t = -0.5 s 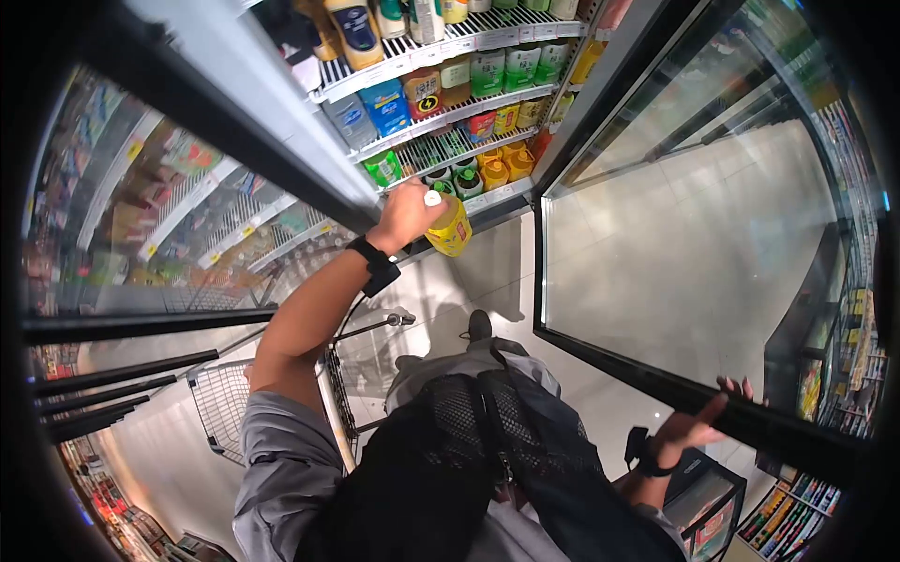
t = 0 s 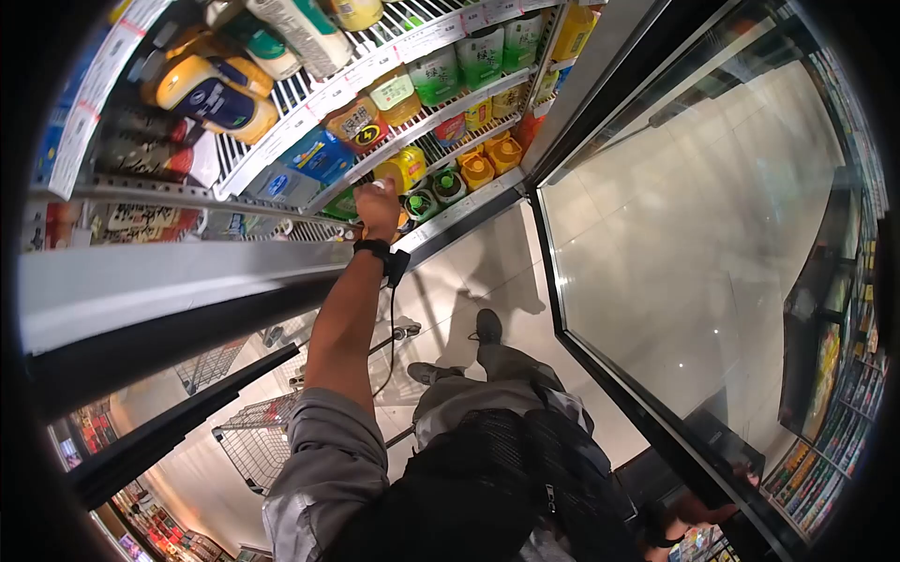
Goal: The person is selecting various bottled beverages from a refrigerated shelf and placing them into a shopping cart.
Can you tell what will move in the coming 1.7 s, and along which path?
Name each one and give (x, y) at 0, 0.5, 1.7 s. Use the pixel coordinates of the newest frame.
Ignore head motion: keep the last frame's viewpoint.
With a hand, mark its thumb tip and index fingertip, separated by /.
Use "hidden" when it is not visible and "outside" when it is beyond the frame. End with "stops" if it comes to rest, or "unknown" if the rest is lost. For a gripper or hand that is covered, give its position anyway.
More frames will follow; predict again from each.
yellow drink bottle with white cap: (402, 170) (395, 168) (383, 177)
black-framed glass refrigerator door: (689, 260) (672, 256) (667, 267)
left hand: (398, 177)/(385, 188) (380, 163)/(368, 161) (370, 172)/(367, 168)
right hand: (734, 503)/(760, 475) (728, 507)/(745, 470) (700, 521)/(722, 490)

